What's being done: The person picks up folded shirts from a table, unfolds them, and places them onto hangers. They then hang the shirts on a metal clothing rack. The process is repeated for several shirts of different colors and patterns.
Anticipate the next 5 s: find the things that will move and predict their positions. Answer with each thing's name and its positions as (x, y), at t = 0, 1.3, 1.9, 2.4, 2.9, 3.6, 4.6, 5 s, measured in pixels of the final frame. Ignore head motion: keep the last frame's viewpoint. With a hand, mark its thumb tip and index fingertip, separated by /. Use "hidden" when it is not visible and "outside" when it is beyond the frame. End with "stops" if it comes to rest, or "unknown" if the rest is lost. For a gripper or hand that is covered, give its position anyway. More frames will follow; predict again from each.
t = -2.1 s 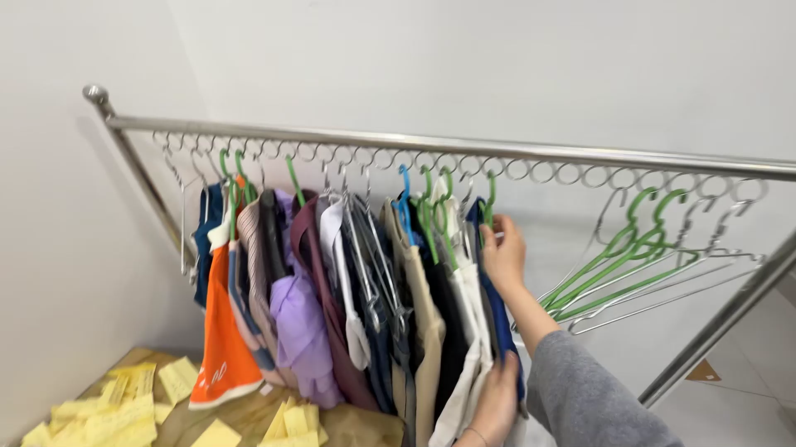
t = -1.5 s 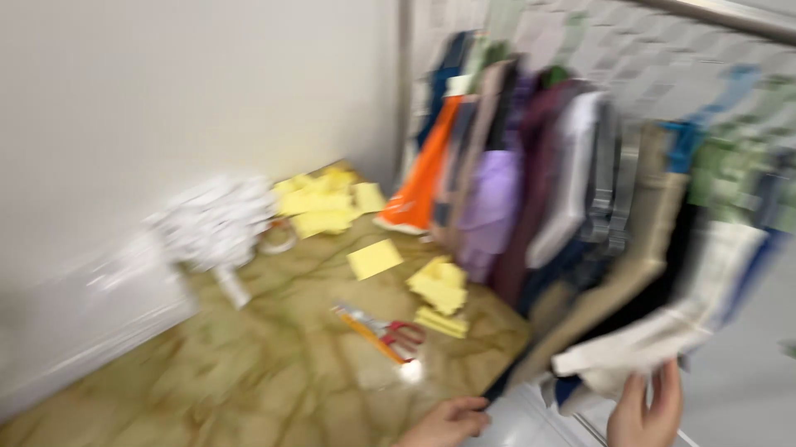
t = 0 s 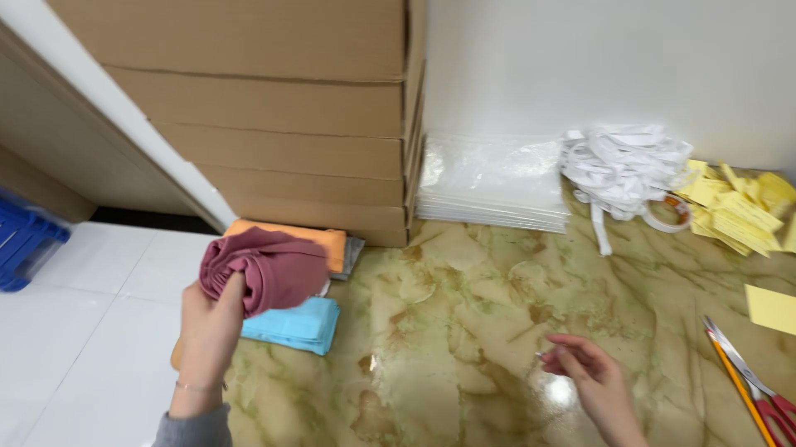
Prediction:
dusty pink T-shirt: (264, 269) outside outside outside outside outside outside outside
left hand: (239, 276)/(229, 298) outside outside outside outside outside outside outside
right hand: (559, 351)/(549, 340) outside outside outside unknown

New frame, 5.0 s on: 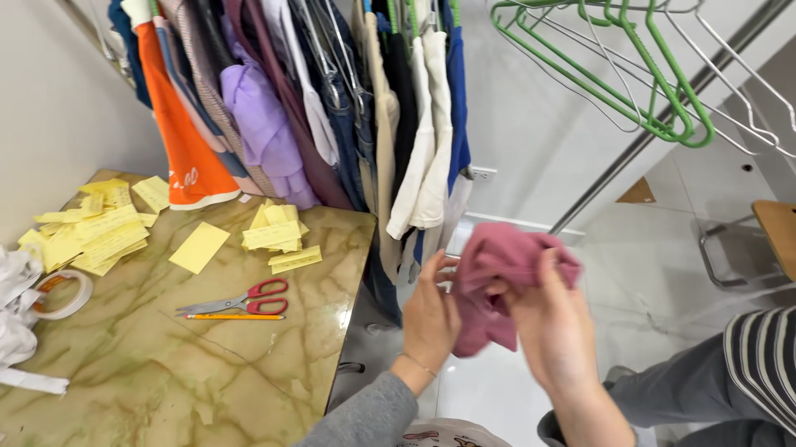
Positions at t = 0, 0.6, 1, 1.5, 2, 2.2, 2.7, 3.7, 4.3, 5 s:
dusty pink T-shirt: (500, 283) (477, 271) (390, 345) (391, 337) (444, 273) (466, 276) (387, 282) (379, 275) (381, 277) (373, 278)
silver wire hanger: hidden (560, 67) (560, 67) (560, 67) (560, 67) (560, 67) (560, 67) (567, 24) (577, 18) (534, 72)
left hand: (443, 294)/(441, 254) (403, 273)/(415, 255) (441, 246)/(427, 273) (379, 262)/(387, 265) (342, 262)/(332, 238) (339, 222)/(358, 207) (374, 186)/(390, 198) (349, 184)/(367, 181) (362, 188)/(380, 187) (358, 194)/(375, 178)
right hand: (551, 252)/(533, 241) (574, 225)/(532, 229) (427, 284)/(418, 254) (432, 272)/(443, 277) (535, 240)/(551, 248) (581, 238)/(573, 232) (595, 69)/(636, 44) (574, 55)/(562, 82) (556, 114)/(557, 106) (555, 151)/(525, 164)

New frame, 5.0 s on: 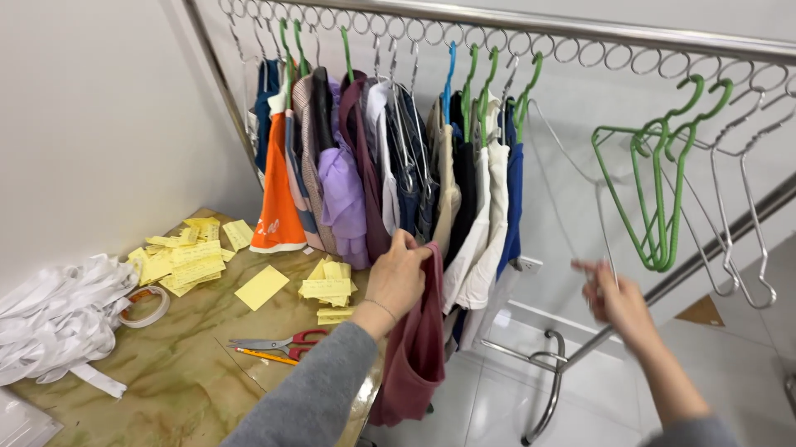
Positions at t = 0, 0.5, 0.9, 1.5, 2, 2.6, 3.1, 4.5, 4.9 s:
dusty pink T-shirt: (413, 348) (422, 347) (455, 357) (440, 344) (450, 351) (471, 357) outside (549, 234) (549, 234)
silver wire hanger: (582, 205) (536, 368) (533, 337) (582, 288) (518, 313) (548, 315) (730, 389) (567, 131) (567, 131)
left hand: (413, 266)/(429, 255) (412, 279)/(426, 266) (481, 302)/(496, 271) (476, 249)/(461, 248) (413, 273)/(407, 272) (455, 286)/(454, 288) (515, 337)/(500, 337) (343, 338)/(344, 321) outside
right hand: (602, 259)/(572, 265) (575, 400)/(539, 417) (567, 365)/(530, 382) (492, 369)/(514, 352) (573, 350)/(579, 343) (581, 330)/(586, 315) (793, 440)/outside (463, 240)/(461, 226) (254, 434)/(245, 432)

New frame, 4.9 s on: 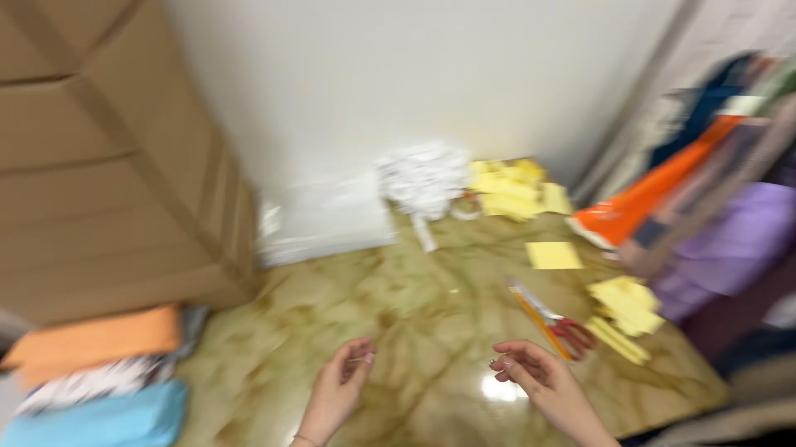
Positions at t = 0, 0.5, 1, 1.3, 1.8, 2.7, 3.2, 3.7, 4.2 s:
light blue collared shirt: (106, 420) (82, 437) (195, 408) (371, 356) outside outside outside outside outside
left hand: (370, 359)/(371, 344) outside/(145, 394) (248, 402)/(230, 377) (388, 379)/(391, 332) outside (725, 440)/outside outside outside outside
right hand: (505, 364)/(495, 354) (365, 356)/(358, 350) (392, 373)/(386, 369) (410, 392)/(447, 340) outside outside unknown

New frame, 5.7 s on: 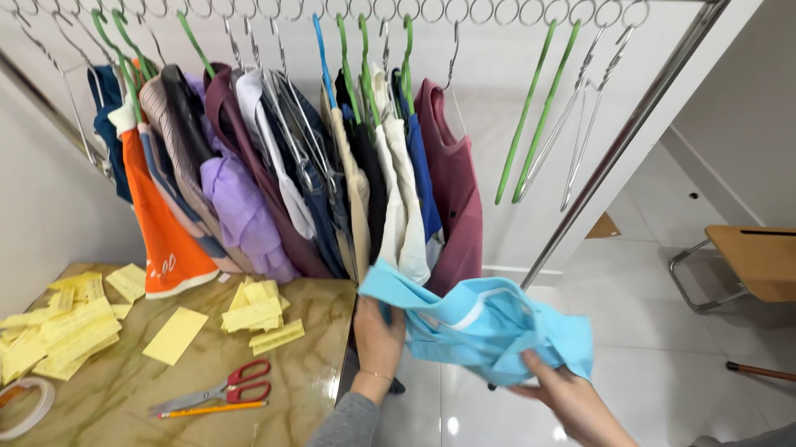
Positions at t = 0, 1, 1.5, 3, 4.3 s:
light blue collared shirt: (479, 325) (433, 341) (437, 339) (450, 363) (554, 253)
green plastic hanger: (522, 124) (528, 117) (597, 378) (499, 300) (550, 151)
left hand: (396, 302)/(387, 285) (413, 266)/(422, 269) (401, 285)/(410, 276) (383, 300)/(406, 285) (520, 275)/(517, 244)
right hand: (526, 360)/(523, 351) (538, 178)/(545, 187) outside (585, 352)/(577, 347) (573, 211)/(573, 193)

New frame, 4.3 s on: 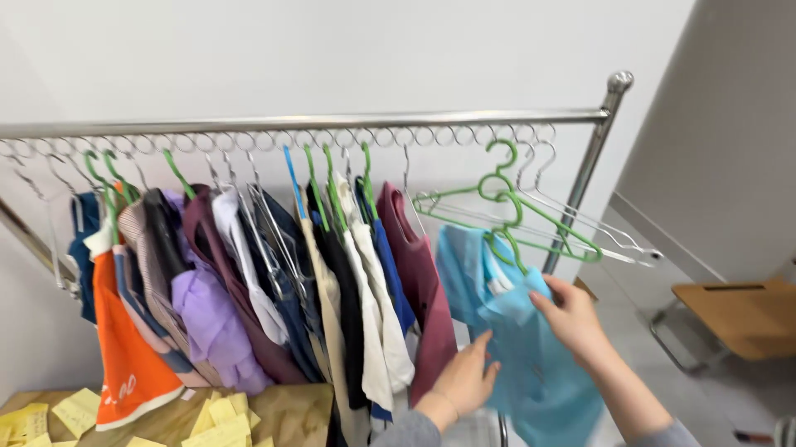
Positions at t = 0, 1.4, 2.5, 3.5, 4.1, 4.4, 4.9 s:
light blue collared shirt: (522, 341) hidden hidden (473, 279) stops
light orange printed T-shirt: hidden hidden hidden outside outside outside (477, 425)
green plastic hanger: (504, 242) hidden hidden hidden (453, 196) stops
left hand: (496, 365)/(490, 331) outside unknown
right hand: (534, 296)/(531, 279) outside outside outside (618, 437)/(593, 421) (659, 445)/(622, 428) (535, 400)/(517, 387)

